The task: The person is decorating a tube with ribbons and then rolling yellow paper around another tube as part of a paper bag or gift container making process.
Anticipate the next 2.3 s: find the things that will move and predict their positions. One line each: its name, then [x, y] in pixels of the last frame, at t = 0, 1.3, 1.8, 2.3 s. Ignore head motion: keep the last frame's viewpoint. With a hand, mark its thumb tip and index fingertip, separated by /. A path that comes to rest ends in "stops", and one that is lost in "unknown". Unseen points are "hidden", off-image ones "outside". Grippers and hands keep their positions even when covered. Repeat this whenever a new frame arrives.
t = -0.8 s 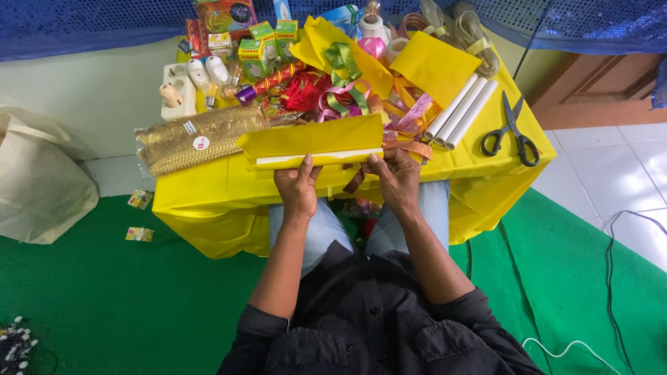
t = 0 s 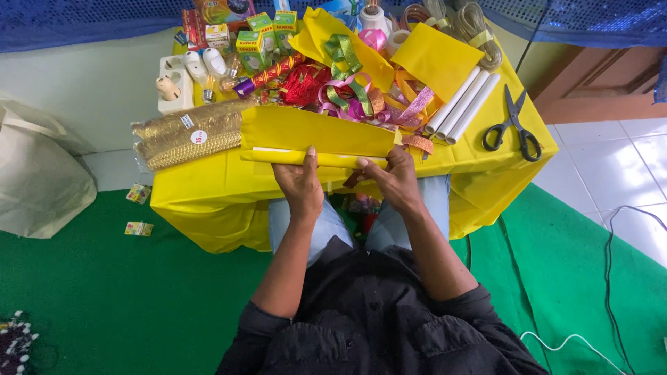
yellow paper sheet: [316, 139] [309, 159] stops
left hand: [315, 148]/[287, 133] [322, 148]/[288, 137] [319, 150]/[281, 136] [330, 166]/[313, 151]
right hand: [358, 159]/[357, 147] [353, 161]/[354, 164] [346, 175]/[346, 163] [353, 168]/[349, 159]

